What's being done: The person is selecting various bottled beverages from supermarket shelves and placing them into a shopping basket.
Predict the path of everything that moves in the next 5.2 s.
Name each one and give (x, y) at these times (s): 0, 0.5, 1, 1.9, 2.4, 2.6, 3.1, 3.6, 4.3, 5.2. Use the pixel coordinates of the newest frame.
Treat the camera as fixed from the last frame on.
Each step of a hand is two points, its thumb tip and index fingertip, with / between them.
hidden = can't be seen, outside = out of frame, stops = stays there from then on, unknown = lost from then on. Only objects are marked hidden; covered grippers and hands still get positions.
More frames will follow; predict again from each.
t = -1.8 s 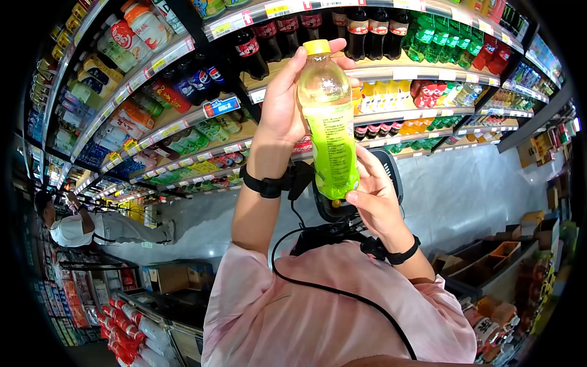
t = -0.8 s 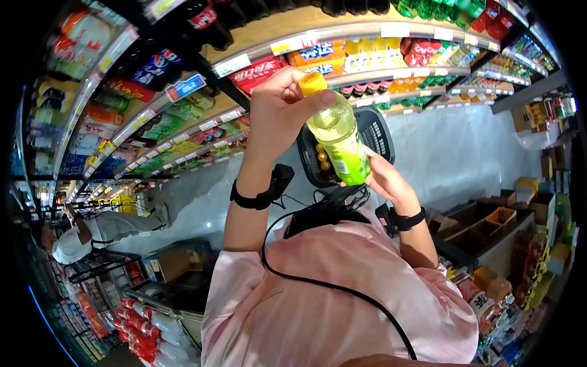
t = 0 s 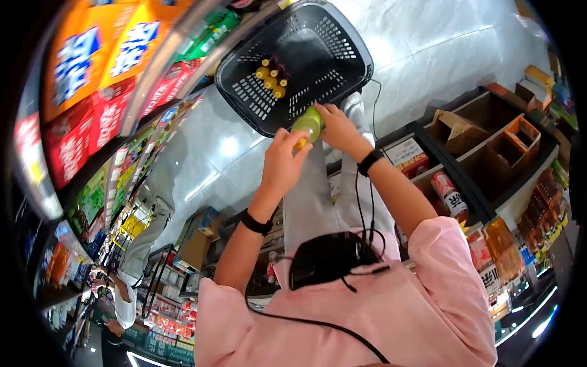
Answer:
green grape juice bottle with yellow cap: (307, 128) (295, 87) (292, 90) stops
left hand: (310, 148)/(308, 138) (302, 83)/(300, 78) (295, 89)/(294, 82) (266, 179)/(265, 174) (256, 198)/(253, 197) (345, 276)/(316, 260) unknown
right hand: (322, 133)/(317, 109) (329, 94)/(330, 89) (329, 90)/(329, 85) (367, 130)/(367, 121) (433, 147)/(425, 141) (504, 150)/(491, 141) unknown

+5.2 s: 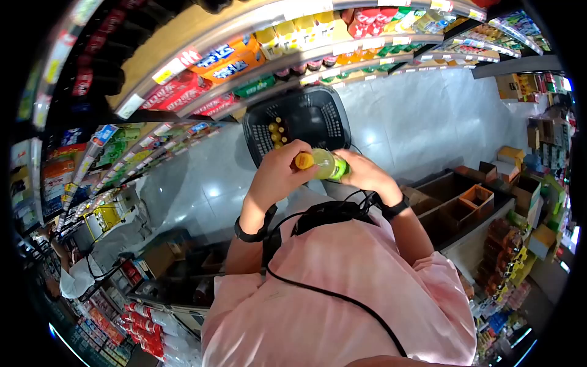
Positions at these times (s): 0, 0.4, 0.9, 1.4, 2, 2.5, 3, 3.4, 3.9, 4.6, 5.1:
green grape juice bottle with yellow cap: (325, 164) (301, 131) (289, 113) (281, 108) (287, 113) stops
left hand: (315, 164)/(308, 151) (301, 124)/(298, 121) (299, 110)/(294, 105) (288, 99)/(288, 101) (294, 117)/(294, 118) (262, 198)/(263, 204) (269, 159)/(267, 163) (268, 144)/(267, 142) outside unknown
right hand: (341, 175)/(333, 152) (355, 153)/(354, 149) (335, 136)/(341, 122) (336, 125)/(340, 114) (348, 138)/(345, 133) (392, 175)/(390, 174) (340, 153)/(337, 147) (358, 129)/(350, 128) (383, 116)/(372, 110) (409, 129)/(403, 130) (414, 132)/(408, 135)

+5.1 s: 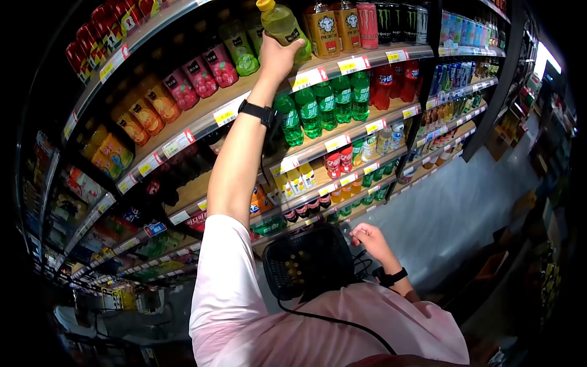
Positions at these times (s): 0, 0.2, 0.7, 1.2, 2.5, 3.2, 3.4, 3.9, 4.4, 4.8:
green grape juice bottle with yellow cap: (285, 30) (275, 29) (216, 219) (268, 299) (287, 296) (302, 258) (302, 256) (305, 261) stops
left hand: (303, 40)/(283, 29) (304, 42)/(279, 25) (259, 265)/(235, 202) (280, 306)/(270, 269) (276, 302)/(271, 297) (305, 256)/(304, 253) (307, 250)/(305, 250) (306, 248)/(305, 249) (285, 269)/(285, 270) (259, 221)/(258, 211)
right hand: (355, 230)/(351, 233) (353, 230)/(349, 233) (349, 231)/(342, 215) (308, 303)/(285, 275) (316, 301)/(321, 292) (344, 290)/(343, 291) (349, 281)/(348, 283) (347, 273)/(346, 275) (347, 251)/(347, 258) (333, 262)/(330, 263)

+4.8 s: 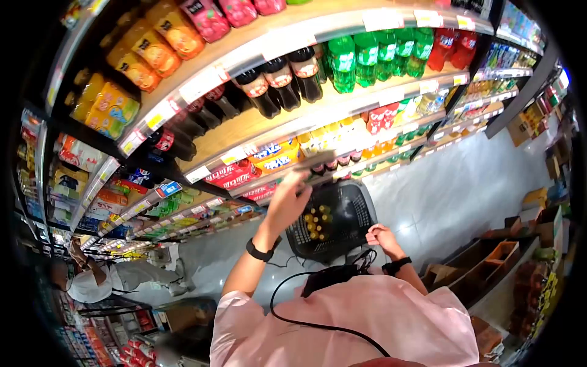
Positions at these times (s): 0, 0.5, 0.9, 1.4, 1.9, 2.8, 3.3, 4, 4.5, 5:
vanilla Coca-Cola bottle with yellow cap: (259, 93) (259, 93) (242, 97) (245, 99) (258, 159) (325, 200) (326, 242) (325, 236) (341, 228) (336, 214)
left hand: (311, 184)/(310, 172) (259, 111)/(249, 111) (250, 79)/(227, 70) (241, 98)/(227, 95) (229, 165)/(219, 138) (300, 169)/(313, 171) (309, 223)/(302, 227) (327, 235)/(324, 231) (341, 224)/(341, 220) (338, 218)/(339, 214)
right hand: (373, 228)/(369, 228) (365, 216)/(366, 226) (360, 212)/(362, 223) (357, 210)/(360, 221) (356, 211)/(353, 204) (336, 250)/(337, 209) (353, 247)/(344, 230) (368, 242)/(368, 244) stops

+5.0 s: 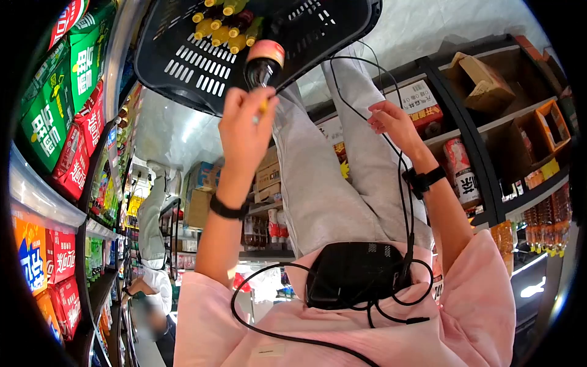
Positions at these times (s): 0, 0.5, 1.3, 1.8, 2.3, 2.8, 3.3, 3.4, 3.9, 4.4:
vanilla Coca-Cola bottle with yellow cap: (264, 68) (252, 17) (257, 28) stops
left hand: (278, 108)/(275, 98) (251, 16)/(249, 14) (244, 275)/(234, 271) unknown
right hand: (376, 108)/(370, 108) (373, 110)/(368, 110) (352, 302)/(352, 287) outside outside outside outside outside outside outside

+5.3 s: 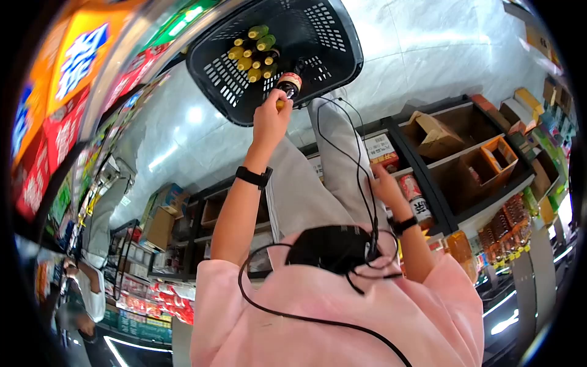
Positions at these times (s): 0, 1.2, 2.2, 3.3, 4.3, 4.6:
vanilla Coca-Cola bottle with yellow cap: (289, 86) (279, 69) (279, 69) (279, 69) hidden hidden
left hand: (291, 101)/(284, 100) (278, 75)/(278, 70) unknown
right hand: (368, 175)/(371, 164) (364, 177)/(366, 164) (400, 146)/(393, 139) unknown

